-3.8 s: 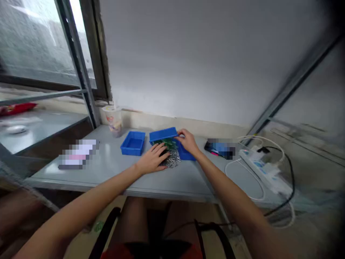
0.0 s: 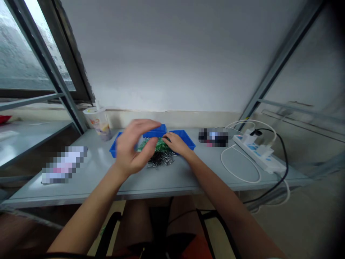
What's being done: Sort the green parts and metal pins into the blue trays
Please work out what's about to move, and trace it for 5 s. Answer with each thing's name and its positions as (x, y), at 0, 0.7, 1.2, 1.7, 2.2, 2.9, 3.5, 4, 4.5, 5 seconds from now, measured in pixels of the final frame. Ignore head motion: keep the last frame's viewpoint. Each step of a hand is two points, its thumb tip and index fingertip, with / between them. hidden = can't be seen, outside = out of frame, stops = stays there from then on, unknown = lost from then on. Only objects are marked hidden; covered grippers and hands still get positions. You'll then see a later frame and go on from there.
small green plastic bag: hidden hidden hidden hidden hidden hidden hidden (155, 139) (160, 137) (161, 135)
left hand: (154, 141)/(159, 128) (158, 153)/(157, 142) (159, 152)/(159, 142) (162, 162)/(163, 145) (119, 136)/(115, 133) (149, 135)/(151, 134) (154, 141)/(154, 141) (151, 131)/(152, 130) (157, 135)/(155, 135) (159, 139)/(156, 136)
right hand: (163, 139)/(162, 139) (163, 155)/(159, 139) (166, 140)/(165, 133) (174, 142)/(169, 138) (173, 140)/(170, 134) (171, 137)/(168, 135) (172, 135)/(168, 135) (162, 142)/(162, 136) (165, 137)/(167, 140) (164, 138)/(167, 140)

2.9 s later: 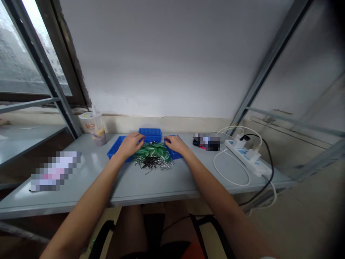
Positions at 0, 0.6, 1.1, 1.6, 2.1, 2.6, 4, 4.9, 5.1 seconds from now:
left hand: (144, 139)/(146, 138) (149, 145)/(149, 145) (146, 135)/(147, 135) (152, 140)/(151, 140) stops
right hand: (166, 141)/(163, 140) (166, 140)/(163, 139) (157, 146)/(157, 140) (160, 141)/(162, 144) (158, 142)/(162, 145) (157, 145)/(159, 147) (159, 143)/(158, 140) (159, 141)/(159, 139) (160, 140)/(163, 138)

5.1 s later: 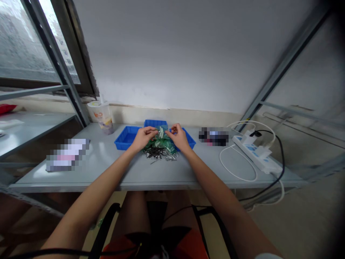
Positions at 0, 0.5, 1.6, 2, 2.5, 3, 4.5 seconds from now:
right hand: (166, 132)/(169, 130) (164, 133)/(165, 136) (167, 131)/(169, 125) (166, 132)/(165, 127) (169, 133)/(166, 129) (167, 132)/(168, 135) (165, 135)/(164, 133)

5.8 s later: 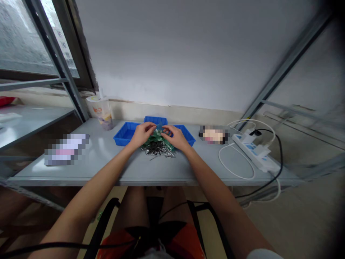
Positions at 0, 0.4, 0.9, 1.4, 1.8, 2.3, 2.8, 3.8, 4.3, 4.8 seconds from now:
left hand: (156, 127)/(157, 128) (157, 127)/(158, 125) (158, 128)/(158, 122) (161, 133)/(160, 129) (159, 132)/(158, 131) (159, 128)/(159, 126) stops

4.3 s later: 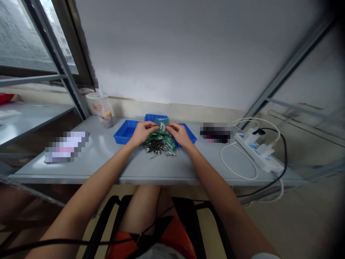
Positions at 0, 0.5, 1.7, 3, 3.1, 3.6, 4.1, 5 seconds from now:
small green plastic bag: (162, 125) (162, 125) (162, 126) (179, 133) (179, 133) hidden hidden hidden
left hand: (159, 128)/(157, 128) (158, 127)/(157, 129) (160, 130)/(159, 127) (164, 141)/(166, 141) (164, 139)/(166, 139) (155, 126)/(155, 126) (160, 129)/(157, 129) (159, 129)/(160, 121)
right hand: (166, 127)/(165, 128) (166, 127)/(165, 129) (165, 129)/(164, 128) (179, 128)/(178, 127) (178, 126)/(177, 125) (164, 131)/(163, 132) (165, 130)/(165, 126) (165, 129)/(164, 123)

